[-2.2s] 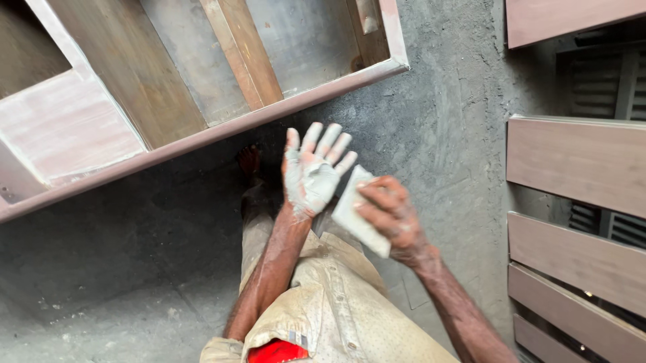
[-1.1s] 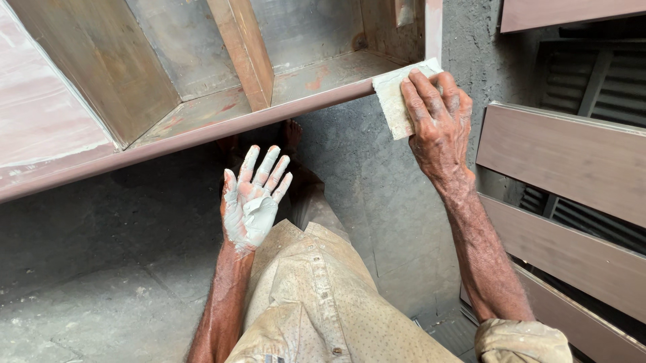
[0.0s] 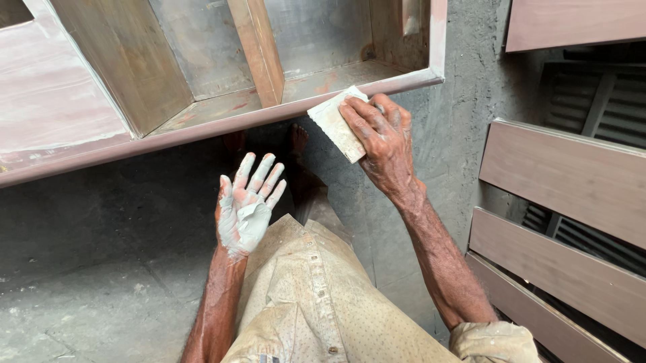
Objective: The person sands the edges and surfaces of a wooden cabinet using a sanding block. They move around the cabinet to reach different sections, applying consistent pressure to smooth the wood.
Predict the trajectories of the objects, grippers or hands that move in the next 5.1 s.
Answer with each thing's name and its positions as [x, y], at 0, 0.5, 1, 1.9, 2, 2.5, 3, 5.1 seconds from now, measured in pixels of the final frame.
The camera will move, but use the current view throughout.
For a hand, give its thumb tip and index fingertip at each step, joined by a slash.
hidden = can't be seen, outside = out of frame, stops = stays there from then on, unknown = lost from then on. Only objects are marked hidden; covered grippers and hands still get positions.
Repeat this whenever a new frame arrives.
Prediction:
flat rectangular putty scraper: [341, 123] [458, 97] [392, 187] [467, 12] [456, 14] [438, 6] [420, 2] [453, 31]
lump of pale putty: [250, 216] [260, 209] [321, 178] [371, 214] [374, 222] [450, 193] [464, 197] [460, 193]
left hand: [221, 176]/[253, 154] [228, 169]/[263, 141] [271, 133]/[319, 82] [326, 237]/[313, 189] [331, 247]/[314, 203] [418, 230]/[392, 204] [434, 235]/[405, 213] [423, 235]/[396, 211]
right hand: [343, 139]/[343, 108] [449, 110]/[455, 88] [387, 197]/[394, 174] [475, 11]/[452, 14] [464, 5]/[441, 12] outside/[423, 7] outside [485, 16]/[452, 29]

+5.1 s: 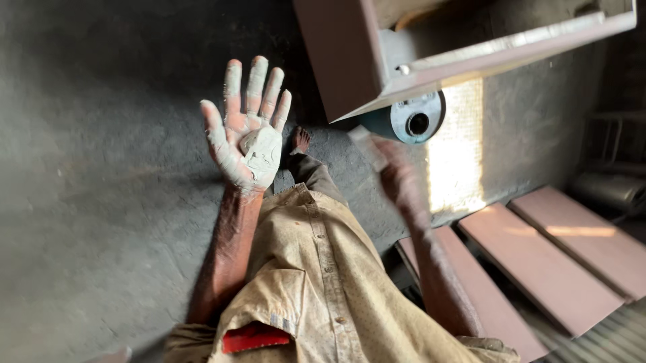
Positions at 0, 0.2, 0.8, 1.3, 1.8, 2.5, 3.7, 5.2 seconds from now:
flat rectangular putty scraper: [367, 147] [408, 103] [381, 144] [295, 182] [291, 117] [146, 69] outside hidden
lump of pale putty: [261, 151] [249, 168] [237, 177] [246, 150] [221, 144] [98, 59] hidden hidden
left hand: [198, 109]/[235, 66] [193, 126]/[226, 88] [182, 138]/[216, 104] [177, 100]/[223, 55] [175, 102]/[205, 44] outside unknown
right hand: [379, 165]/[368, 146] [414, 111]/[402, 93] [389, 151]/[381, 137] [309, 198]/[294, 173] [293, 131]/[286, 122] [160, 64]/[144, 65] outside unknown

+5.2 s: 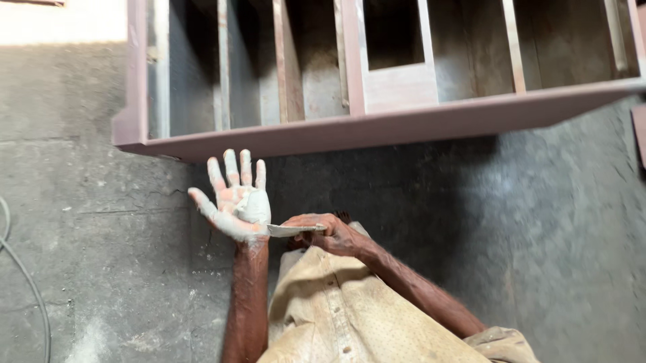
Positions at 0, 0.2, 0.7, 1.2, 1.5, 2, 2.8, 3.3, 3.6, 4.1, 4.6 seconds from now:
flat rectangular putty scraper: [296, 230] [300, 240] [335, 225] [316, 210] [317, 209] [339, 106] [351, 114] [398, 53] [388, 65] [379, 74] [370, 73]
lump of pale putty: [252, 207] [244, 211] [260, 231] [283, 223] [297, 205] [322, 111] [315, 126] [308, 150] [339, 178] [367, 182] [376, 189]
left hand: [189, 194]/[211, 157] [191, 189]/[220, 156] [236, 197]/[261, 170] [256, 184]/[290, 161] [266, 165]/[282, 144] [238, 128]/[252, 124] [281, 93]/[273, 97] [275, 126]/[277, 128] [309, 161]/[310, 163] [337, 172]/[340, 173] [346, 180]/[350, 182]
right hand: [306, 240]/[283, 230] [311, 250]/[295, 239] [335, 236]/[330, 229] [318, 222]/[312, 213] [315, 212]/[311, 212] [341, 123]/[327, 107] [360, 127]/[342, 116] [403, 63]/[392, 56] [396, 68]/[377, 64] [390, 70]/[370, 72] [381, 73]/[362, 73]

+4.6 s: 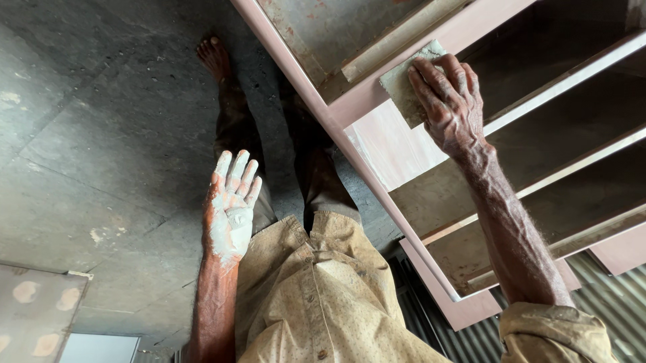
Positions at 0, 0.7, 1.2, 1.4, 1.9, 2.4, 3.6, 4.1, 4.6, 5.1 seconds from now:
flat rectangular putty scraper: [415, 83] [415, 78] [427, 71] [427, 70] [421, 70] [452, 97] [541, 140] outside outside outside
lump of pale putty: [237, 220] [242, 217] [246, 211] [244, 212] [246, 211] [253, 202] [291, 155] [324, 149] [335, 113] [336, 105]
left hand: [213, 177]/[228, 152] [218, 176]/[234, 150] [220, 170]/[237, 144] [218, 170]/[235, 144] [221, 169]/[237, 145] [228, 159]/[247, 129] [325, 90]/[308, 44] [344, 93]/[337, 67] [340, 52]/[334, 39] [342, 39]/[333, 35]
right hand: [420, 99]/[412, 70] [417, 95]/[414, 68] [429, 81]/[426, 57] [430, 86]/[426, 58] [427, 82]/[422, 57] [455, 107]/[449, 84] [522, 163]/[532, 135] outside outside outside

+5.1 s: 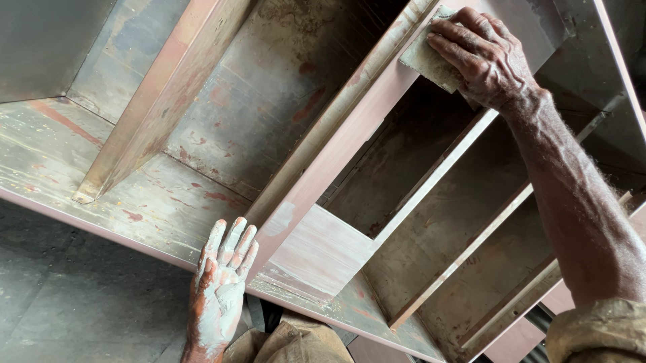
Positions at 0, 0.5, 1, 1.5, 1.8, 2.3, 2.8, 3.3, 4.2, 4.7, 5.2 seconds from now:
flat rectangular putty scraper: [432, 52] [434, 54] [436, 49] [434, 47] [435, 48] [461, 152] [355, 265] [348, 288] outside outside outside
lump of pale putty: [229, 297] [233, 293] [233, 292] [235, 289] [238, 286] [242, 287] [265, 351] outside outside outside outside
left hand: [209, 258]/[223, 220] [213, 256]/[227, 215] [212, 253]/[227, 213] [213, 251]/[228, 213] [216, 249]/[230, 211] [219, 251]/[237, 196] [249, 335]/[271, 239] outside/[267, 356] outside outside outside
right hand: [437, 67]/[429, 33] [439, 70]/[429, 38] [447, 63]/[434, 35] [440, 63]/[430, 33] [452, 62]/[441, 43] [463, 172]/[459, 141] [351, 277]/[340, 259] [340, 307]/[332, 290] outside outside outside

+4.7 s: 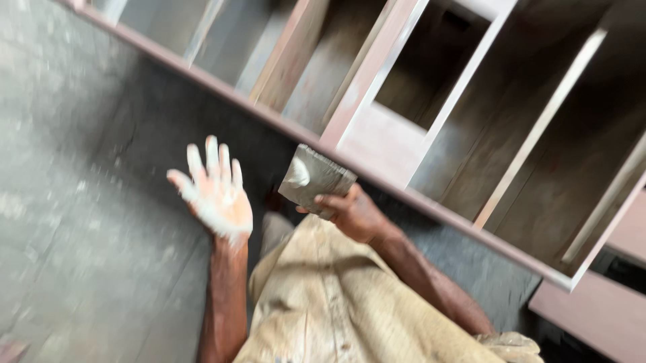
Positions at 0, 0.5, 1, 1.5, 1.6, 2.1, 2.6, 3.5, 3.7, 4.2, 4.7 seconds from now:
flat rectangular putty scraper: [316, 182] [303, 200] [339, 175] [378, 163] [392, 144] [357, 142] [357, 142] [359, 149] [358, 139] [356, 143] [351, 136]
lump of pale putty: [298, 173] [296, 178] [295, 181] [258, 206] [263, 220] [300, 253] [299, 250] stops
left hand: [189, 171]/[211, 146] [226, 183]/[250, 145] [263, 139]/[260, 121] [229, 169]/[237, 152] [236, 181]/[243, 166] [275, 227]/[284, 220] stops
right hand: [315, 201]/[303, 181] [321, 217]/[302, 190] [347, 190]/[330, 176] [382, 179]/[371, 163] [390, 158]/[380, 144] [361, 150]/[350, 140] [364, 146]/[350, 139] [361, 154]/[351, 141] [362, 146]/[352, 134] [361, 149]/[350, 138] [355, 141]/[344, 130]

